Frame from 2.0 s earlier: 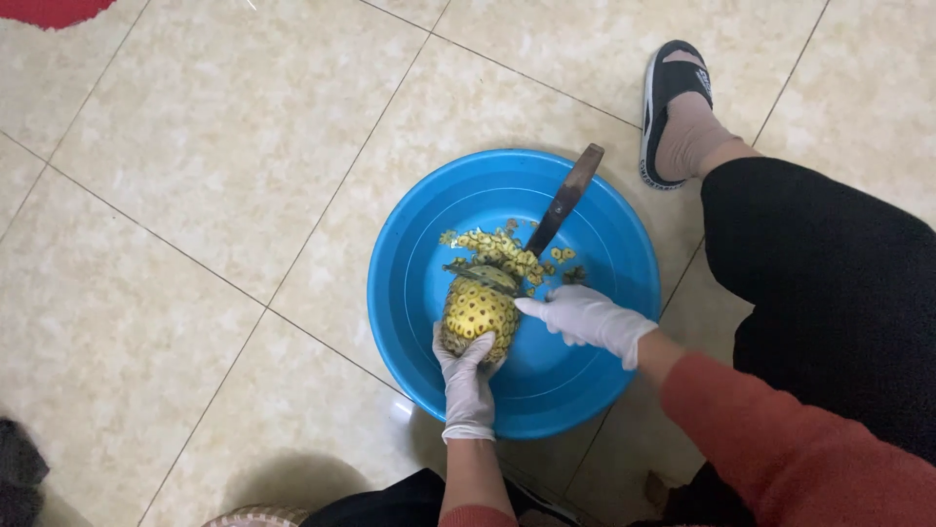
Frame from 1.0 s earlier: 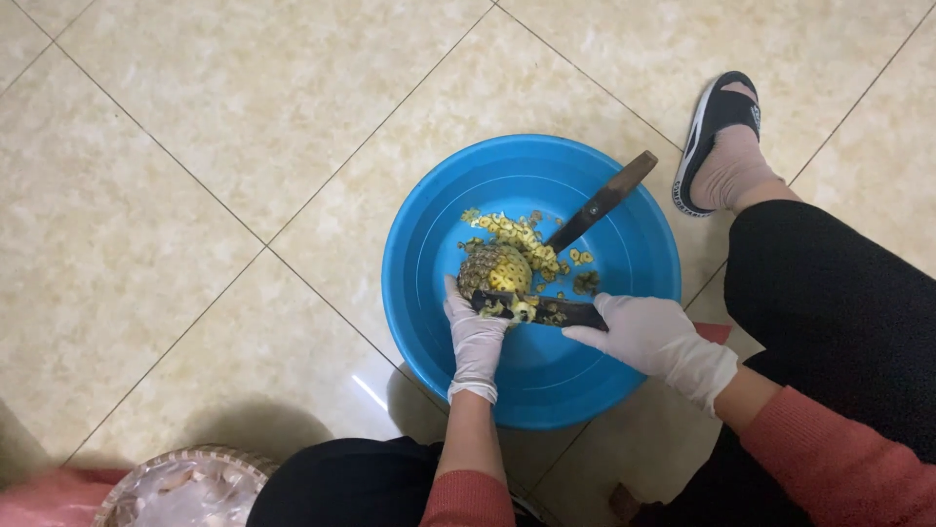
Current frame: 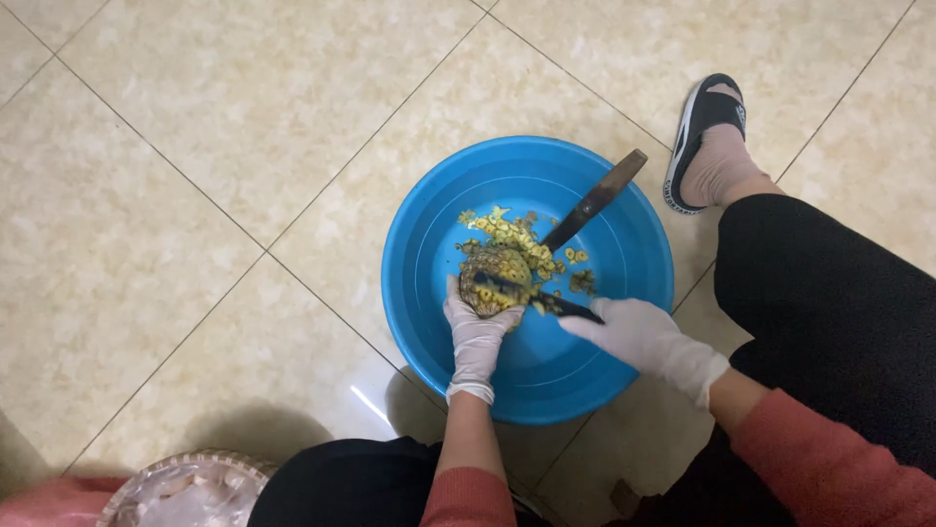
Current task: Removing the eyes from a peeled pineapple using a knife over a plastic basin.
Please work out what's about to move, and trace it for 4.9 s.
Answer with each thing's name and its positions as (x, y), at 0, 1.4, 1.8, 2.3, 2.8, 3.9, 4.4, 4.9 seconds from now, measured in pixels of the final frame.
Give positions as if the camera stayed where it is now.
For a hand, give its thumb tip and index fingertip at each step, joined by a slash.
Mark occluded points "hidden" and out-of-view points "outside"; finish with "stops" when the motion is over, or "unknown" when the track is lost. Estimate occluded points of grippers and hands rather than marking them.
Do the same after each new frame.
partly peeled pineapple: (494, 281) (497, 289) (495, 291) (494, 301) (492, 305) (490, 298) (489, 293) (496, 299)
dark-bladed knife with reddish handle: (585, 312) (582, 316) (582, 323) (561, 296) (553, 286) (545, 273) (592, 342) (568, 296)
left hand: (519, 303)/(447, 277) (527, 308)/(454, 281) (527, 317)/(452, 281) (524, 321)/(454, 284) (531, 335)/(457, 290) (505, 337)/(455, 300) (502, 326)/(448, 291) (514, 327)/(458, 288)
right hand: (562, 319)/(596, 312) (555, 319)/(586, 314) (552, 322)/(585, 320) (531, 294)/(560, 298) (535, 289)/(565, 302) (535, 278)/(557, 298) (564, 348)/(597, 334) (544, 298)/(578, 297)

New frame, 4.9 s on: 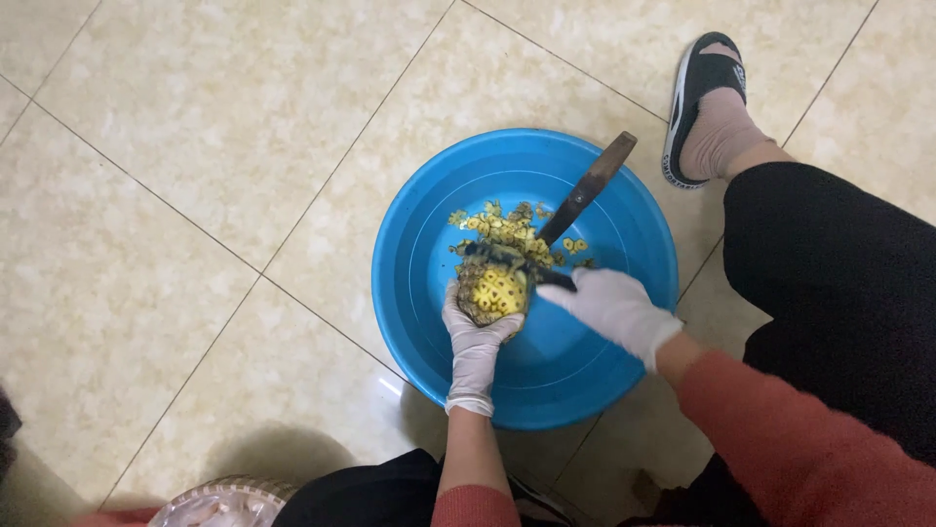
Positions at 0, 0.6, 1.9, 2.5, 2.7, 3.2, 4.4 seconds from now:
dark-bladed knife with reddish handle: (565, 283) (584, 306) (559, 264) (558, 286) (549, 281) (558, 273) (586, 297)
left hand: (514, 317)/(454, 282) (513, 316)/(452, 283) (517, 326)/(456, 294) (517, 326)/(451, 292) (509, 330)/(448, 297) (508, 335)/(454, 298) (529, 302)/(450, 269)
right hand: (538, 288)/(576, 281) (552, 312)/(590, 304) (536, 266)/(564, 291) (535, 279)/(569, 280) (527, 281)/(557, 280) (538, 274)/(561, 310) (561, 304)/(596, 294)

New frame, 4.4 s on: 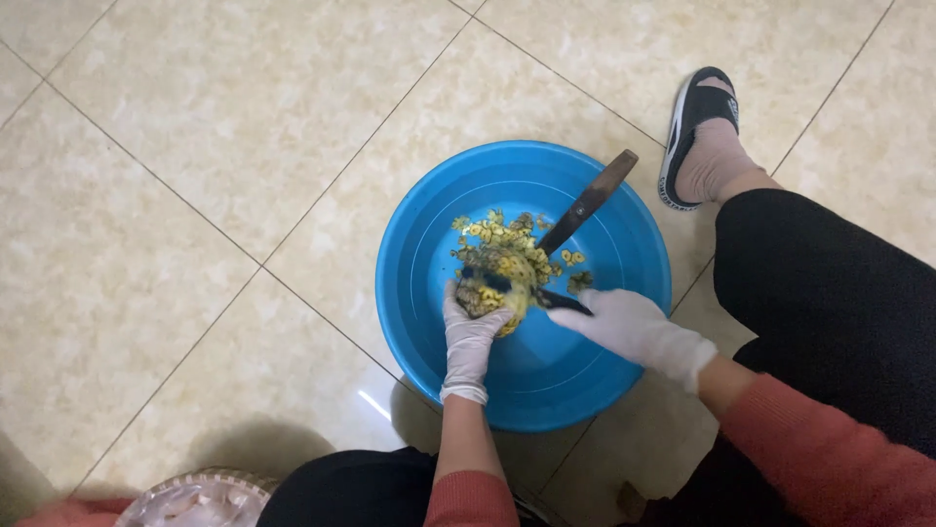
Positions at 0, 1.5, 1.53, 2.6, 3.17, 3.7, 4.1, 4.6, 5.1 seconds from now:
partly peeled pineapple: (494, 288) (510, 278) (511, 277) (474, 290) (474, 295) (474, 298) (475, 311) (472, 310) (463, 299)
dark-bladed knife with reddish handle: (576, 306) (591, 311) (588, 313) (566, 331) (540, 317) (529, 293) (529, 288) (530, 285) (558, 326)
left hand: (521, 310)/(445, 274) (544, 305)/(474, 267) (543, 305)/(475, 268) (500, 321)/(431, 286) (506, 318)/(438, 290) (510, 326)/(436, 292) (497, 339)/(437, 303) (495, 346)/(436, 306) (483, 322)/(413, 295)
right hand: (553, 311)/(584, 305) (569, 312)/(604, 313) (568, 314)/(601, 316) (537, 341)/(572, 318) (507, 316)/(545, 311) (502, 294)/(537, 295) (506, 287)/(537, 316) (508, 284)/(534, 321) (529, 329)/(562, 324)

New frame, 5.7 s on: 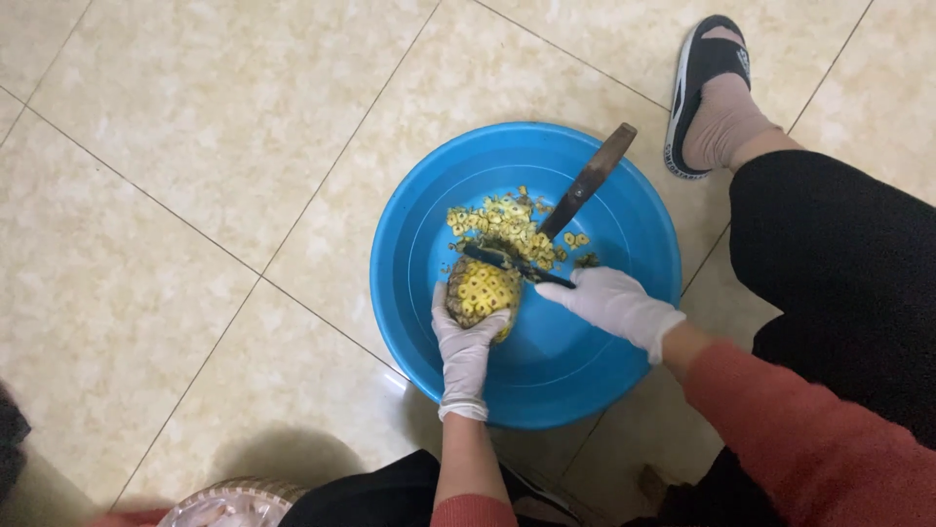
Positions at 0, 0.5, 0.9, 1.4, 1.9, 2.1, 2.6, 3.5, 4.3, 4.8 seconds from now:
dark-bladed knife with reddish handle: (566, 284) (559, 301) (563, 308) (554, 309) (537, 294) (561, 306) (558, 294) (562, 286) (557, 295) (540, 271)
left hand: (519, 313)/(445, 279) (518, 312)/(442, 277) (508, 306)/(437, 278) (512, 305)/(453, 279) (514, 311)/(444, 279) (513, 310)/(442, 277) (514, 317)/(439, 282) (511, 334)/(446, 298) (508, 328)/(441, 294) (504, 323)/(439, 292)
right hand: (533, 289)/(574, 289) (528, 307)/(564, 298) (528, 311)/(567, 306) (521, 316)/(559, 304) (505, 300)/(542, 292) (526, 310)/(565, 303) (523, 297)/(561, 293) (539, 286)/(575, 292) (534, 291)/(564, 316) (521, 275)/(550, 291)

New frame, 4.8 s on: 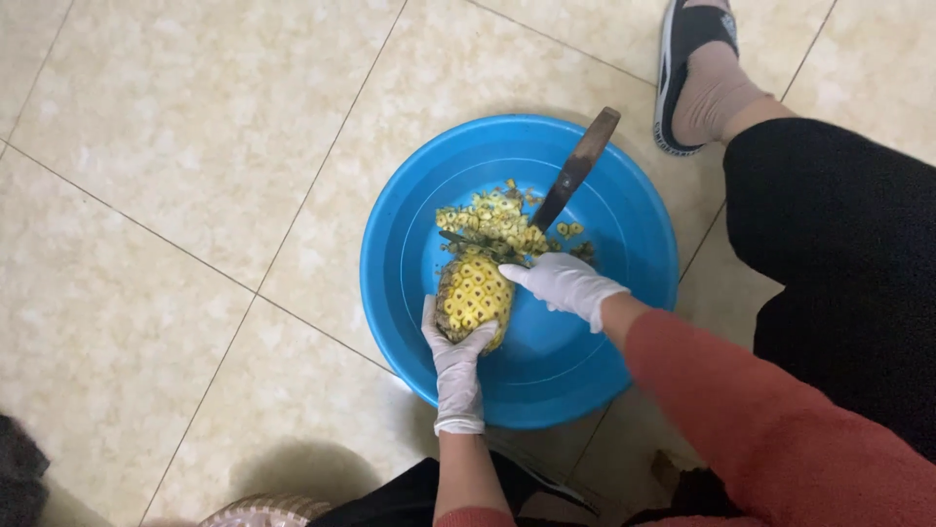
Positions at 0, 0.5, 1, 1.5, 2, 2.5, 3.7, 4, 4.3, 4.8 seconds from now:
partly peeled pineapple: (474, 300) (472, 284) (469, 291) (473, 280) (467, 284) (471, 284) (476, 276) (480, 276) (483, 270) (493, 268)
dark-bladed knife with reddish handle: (529, 262) (566, 317) (551, 278) (558, 311) (542, 293) (549, 256) (571, 314) (569, 292) (587, 306) (584, 289)
left hand: (496, 318)/(429, 290) (483, 312)/(423, 289) (493, 305)/(426, 284) (479, 302)/(425, 283) (491, 301)/(422, 280) (493, 303)/(423, 279) (499, 302)/(437, 270) (503, 284)/(440, 257) (507, 289)/(428, 263) (522, 280)/(458, 261)
right hand: (509, 268)/(542, 281) (536, 329)/(573, 313) (521, 284)/(560, 277) (526, 325)/(564, 308) (505, 301)/(547, 286) (526, 243)/(550, 297) (564, 278)/(569, 350) (558, 294)/(583, 320) (554, 323)/(594, 295) (547, 307)/(591, 278)

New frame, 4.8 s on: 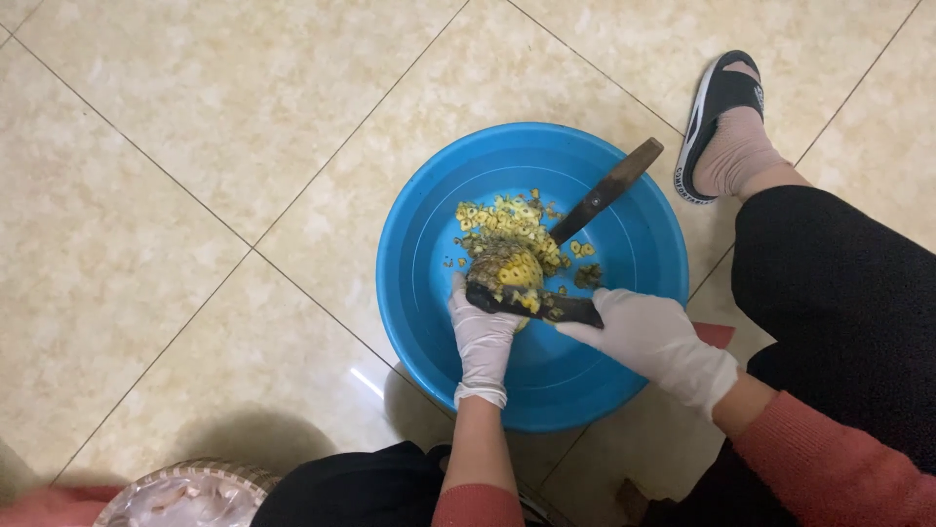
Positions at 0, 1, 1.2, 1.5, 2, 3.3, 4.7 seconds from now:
dark-bladed knife with reddish handle: (595, 312) (593, 315) (589, 289) (603, 323) (577, 301) (553, 281) (585, 323)
left hand: (534, 294)/(468, 268) (543, 319)/(470, 269) (541, 316)/(470, 274) (527, 312)/(464, 267) (540, 305)/(467, 271) (521, 315)/(457, 285) (513, 307)/(458, 284)
right hand: (561, 323)/(599, 303) (562, 317)/(599, 307) (557, 286)/(589, 302) (573, 328)/(609, 319) (545, 300)/(581, 293) (540, 292)/(542, 292) (557, 330)/(586, 324)

